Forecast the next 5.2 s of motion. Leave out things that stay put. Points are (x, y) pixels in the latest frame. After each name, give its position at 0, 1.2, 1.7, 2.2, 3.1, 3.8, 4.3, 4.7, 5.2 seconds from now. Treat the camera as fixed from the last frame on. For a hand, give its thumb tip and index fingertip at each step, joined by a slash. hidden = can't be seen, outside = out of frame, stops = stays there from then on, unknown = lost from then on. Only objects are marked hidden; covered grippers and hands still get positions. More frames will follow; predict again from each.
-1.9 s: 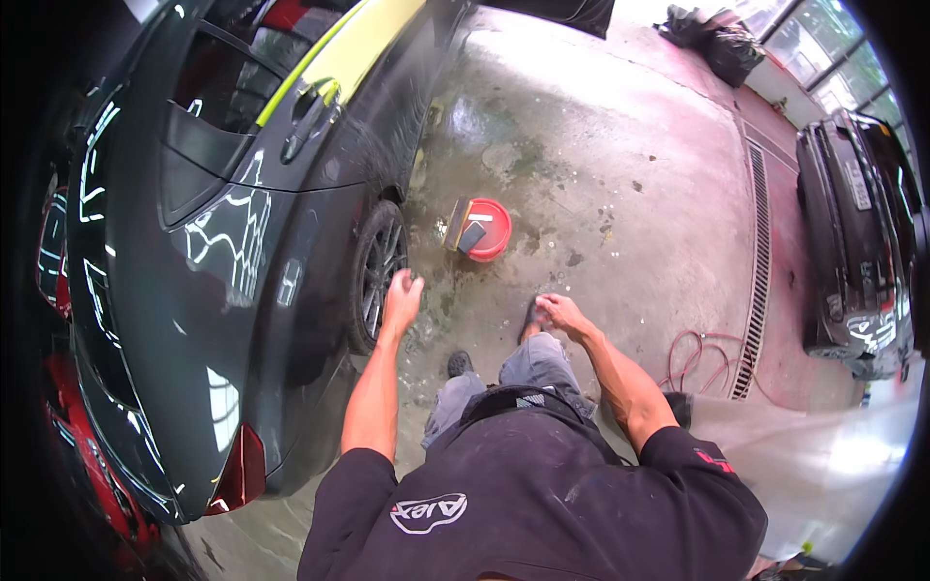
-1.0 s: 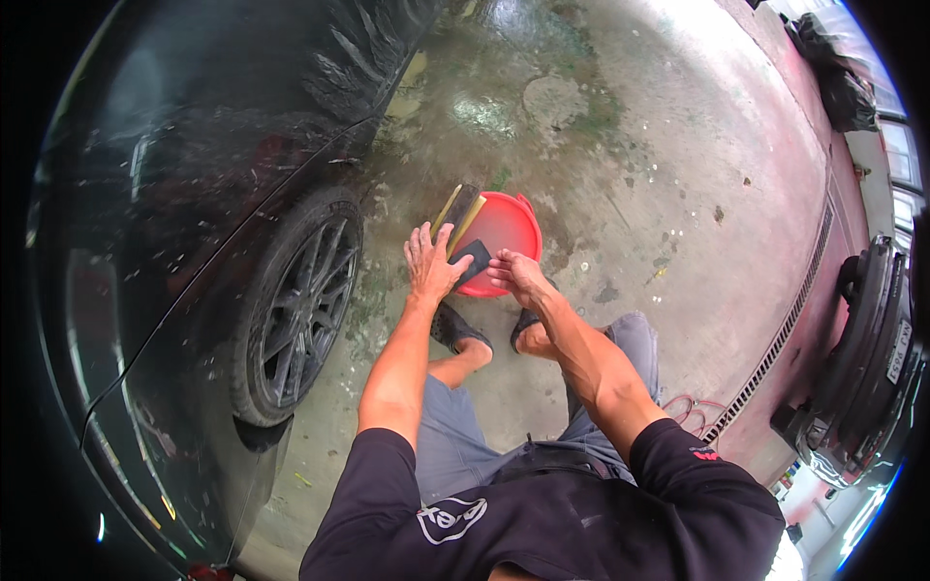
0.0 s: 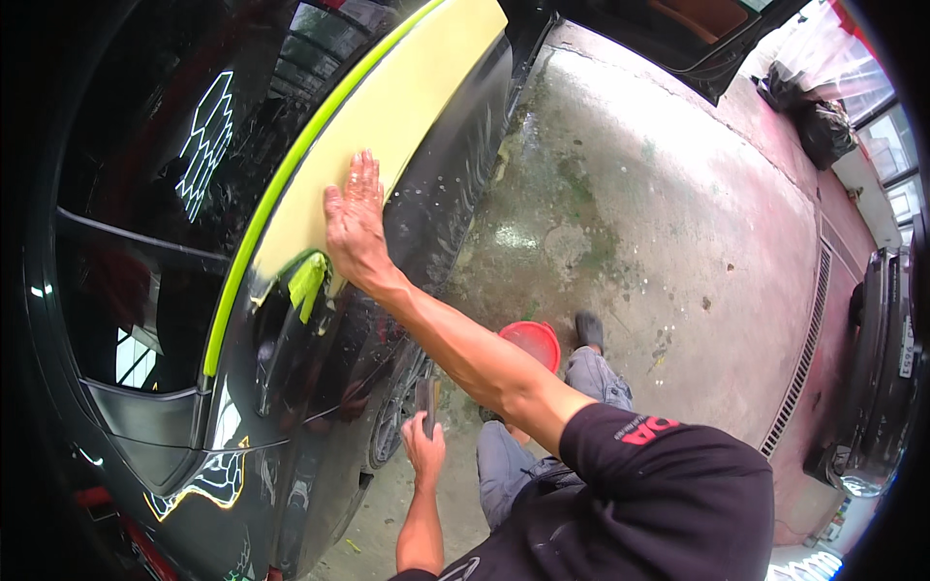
long dark sanding block with yellow sandpaper: (426, 407) (450, 543) (459, 521) (556, 442) (546, 352) (533, 367) (526, 178) (477, 87) (491, 38)
left hand: (438, 428)/(423, 414) (470, 552)/(448, 548) (480, 527)/(458, 525) (572, 442)/(553, 449) (528, 357)/(527, 359) (522, 377)/(520, 378) (507, 178)/(494, 212) (459, 84)/(457, 119) (474, 32)/(477, 53)
right hand: (330, 191)/(359, 156) (373, 122)/(419, 119) (404, 83)/(445, 82) (449, 52)/(477, 57) (516, 349)/(519, 343) (408, 281)/(413, 276) (445, 71)/(420, 86) outside outside

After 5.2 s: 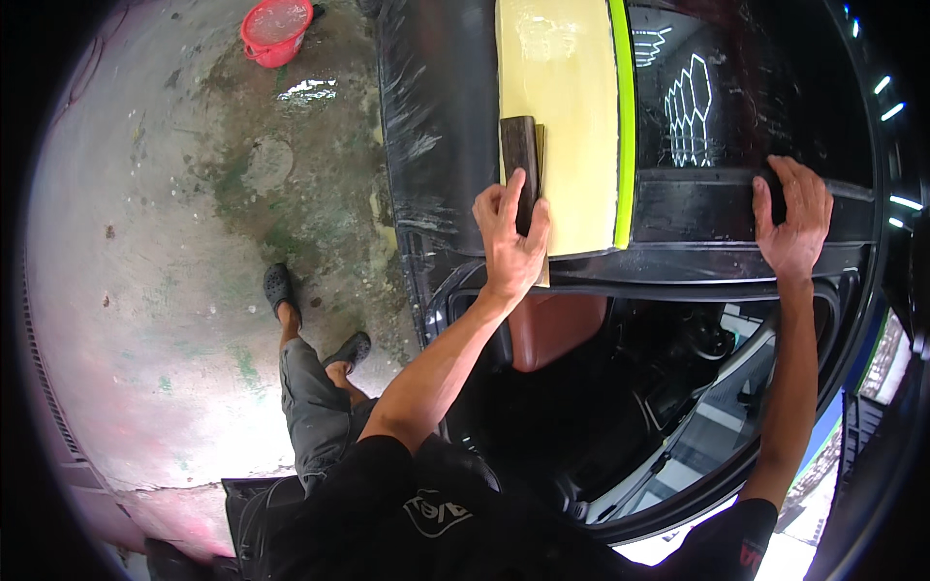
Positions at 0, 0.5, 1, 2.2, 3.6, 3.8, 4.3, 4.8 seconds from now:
long dark sanding block with yellow sandpaper: (523, 192) (516, 196) (516, 154) (520, 113) (536, 88) (534, 57) (535, 56) (520, 23)
left hand: (549, 196)/(522, 161) (537, 188)/(512, 156) (532, 142)/(505, 115) (530, 94)/(500, 65) (551, 75)/(523, 42) (550, 52)/(522, 20) (557, 60)/(518, 28) (544, 27)/(511, 1)

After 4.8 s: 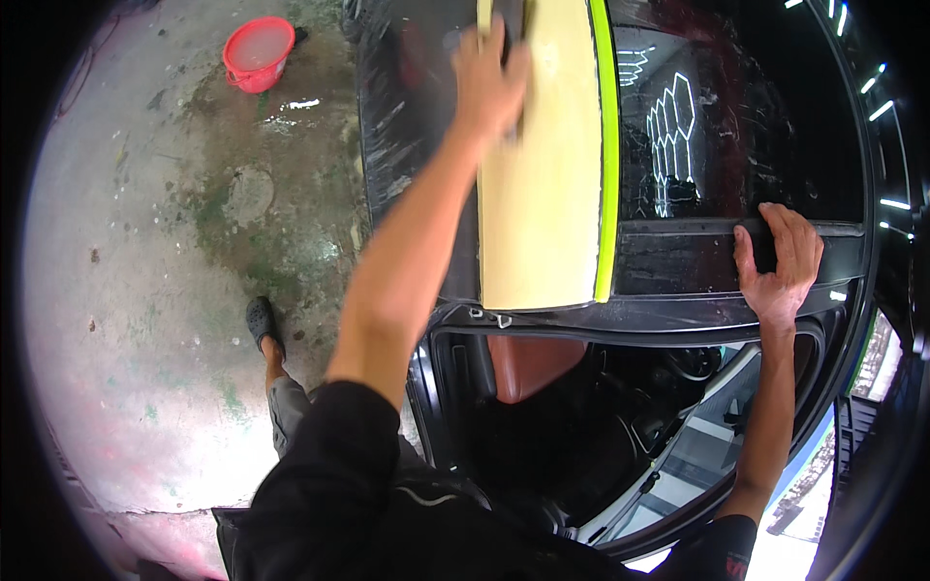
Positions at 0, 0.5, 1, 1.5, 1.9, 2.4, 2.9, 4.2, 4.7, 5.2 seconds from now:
long dark sanding block with yellow sandpaper: (509, 61) (512, 45) (501, 25) (496, 26) (492, 29) (505, 96) (525, 85) (529, 245) (522, 235) (518, 234)
left hand: (534, 67)/(500, 36) (534, 54)/(505, 23) (520, 28)/(496, 6) (518, 28)/(492, 6) (516, 36)/(492, 10) (544, 88)/(511, 54) (559, 99)/(532, 80) (540, 265)/(514, 224) (535, 241)/(507, 204) (533, 245)/(498, 206)

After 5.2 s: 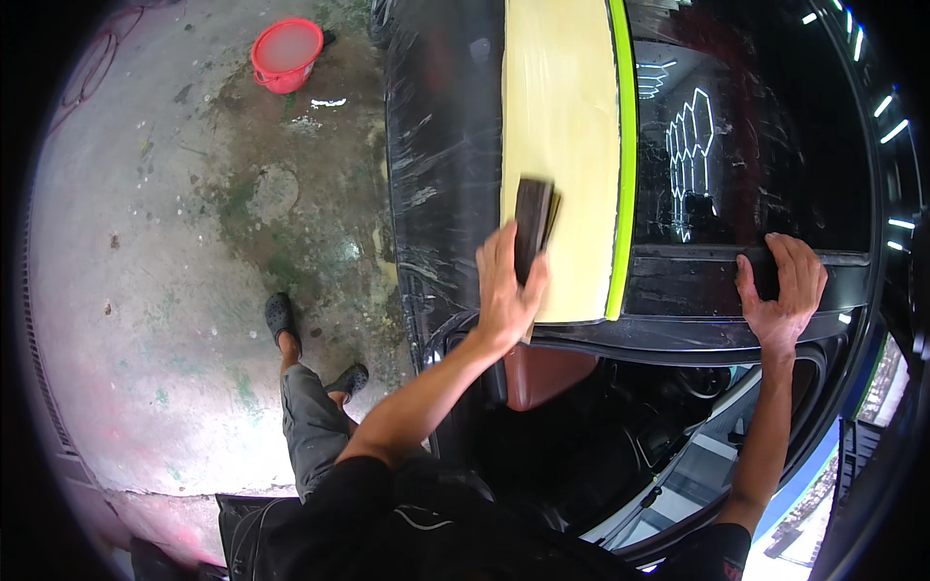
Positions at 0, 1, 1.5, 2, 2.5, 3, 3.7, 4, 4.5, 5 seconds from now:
long dark sanding block with yellow sandpaper: (530, 250) (516, 253) (512, 285) (520, 255) (534, 176) (533, 125) (537, 115) (526, 78) (526, 60) (536, 49)
left hand: (544, 261)/(512, 222) (531, 254)/(495, 220) (524, 289)/(491, 256) (536, 250)/(500, 217) (550, 157)/(540, 134) (551, 105)/(534, 69) (554, 111)/(516, 81) (541, 70)/(512, 47) (546, 51)/(513, 32) (554, 40)/(521, 16)
right hand: (752, 258)/(773, 236) (756, 257)/(775, 233) (761, 244)/(778, 226) (767, 242)/(784, 225) (757, 237)/(775, 220) (753, 243)/(774, 223) (750, 254)/(771, 233) stops

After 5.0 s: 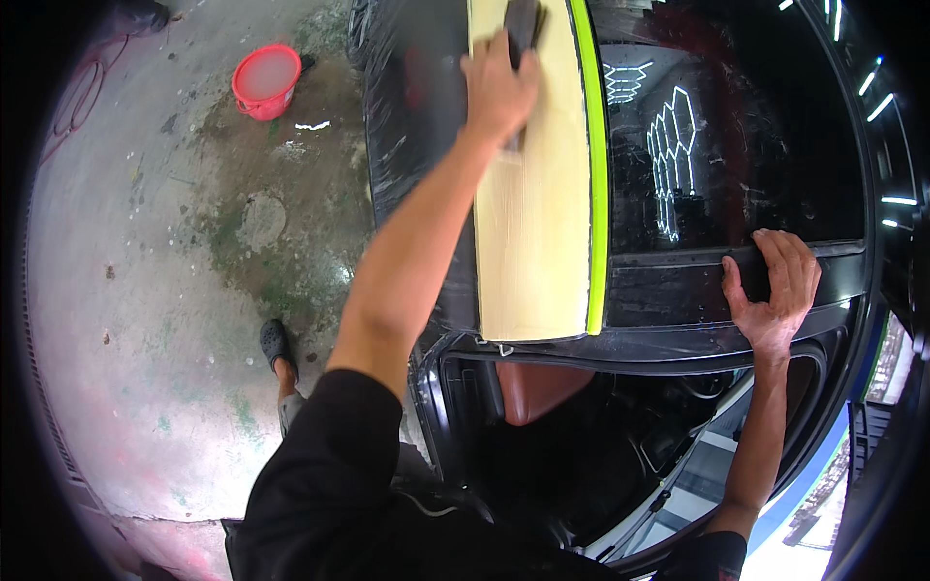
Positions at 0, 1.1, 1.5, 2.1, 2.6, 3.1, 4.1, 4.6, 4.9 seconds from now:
long dark sanding block with yellow sandpaper: (517, 65) (504, 52) (515, 126) (552, 170) (566, 222) (567, 218) (548, 252) (532, 149) (501, 61)
left hand: (534, 55)/(502, 33) (522, 48)/(503, 21) (547, 120)/(529, 88) (573, 159)/(550, 116) (594, 210)/(577, 165) (585, 216)/(575, 167) (561, 245)/(531, 199) (548, 150)/(519, 122) (533, 49)/(504, 32)

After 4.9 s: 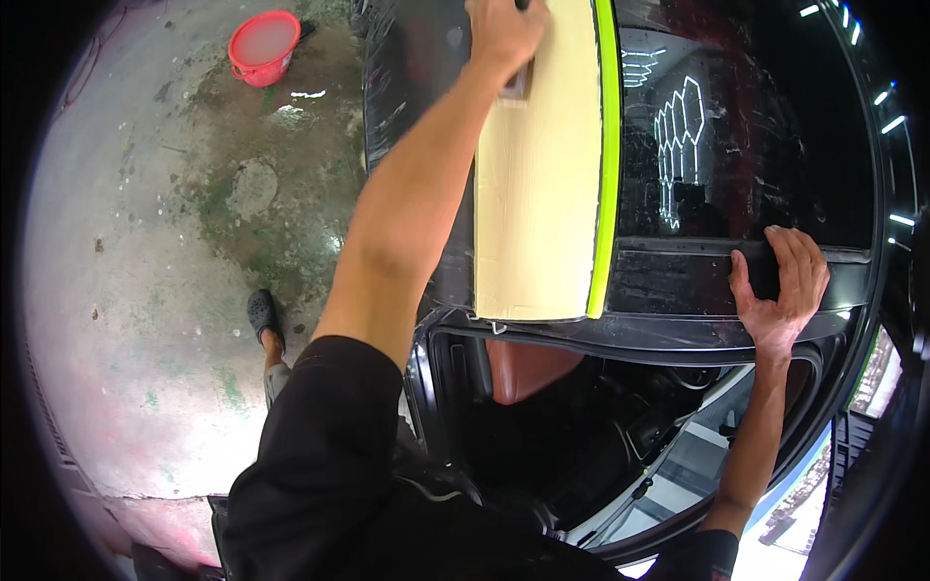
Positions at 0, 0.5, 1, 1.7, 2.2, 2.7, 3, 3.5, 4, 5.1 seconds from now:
long dark sanding block with yellow sandpaper: (519, 32) (524, 19) (516, 26) (541, 241) (537, 243) (392, 133) (280, 106) (244, 95) (204, 101) (125, 233)
left hand: (554, 22)/(525, 3) (546, 6)/outside (542, 3)/outside (558, 224)/(523, 181) (549, 223)/(522, 181) (368, 93)/(370, 100) (272, 109)/(268, 117) (245, 114)/(234, 91) (212, 97)/(199, 100) (128, 224)/(119, 218)
right hand: (748, 256)/(773, 232) (747, 259)/(773, 235) (748, 258)/(772, 234) (752, 260)/(777, 238) (754, 265)/(778, 243) (423, 197)/(476, 114) (270, 101)/(281, 85) (272, 46)/(277, 60) (289, 79)/(296, 81) outside

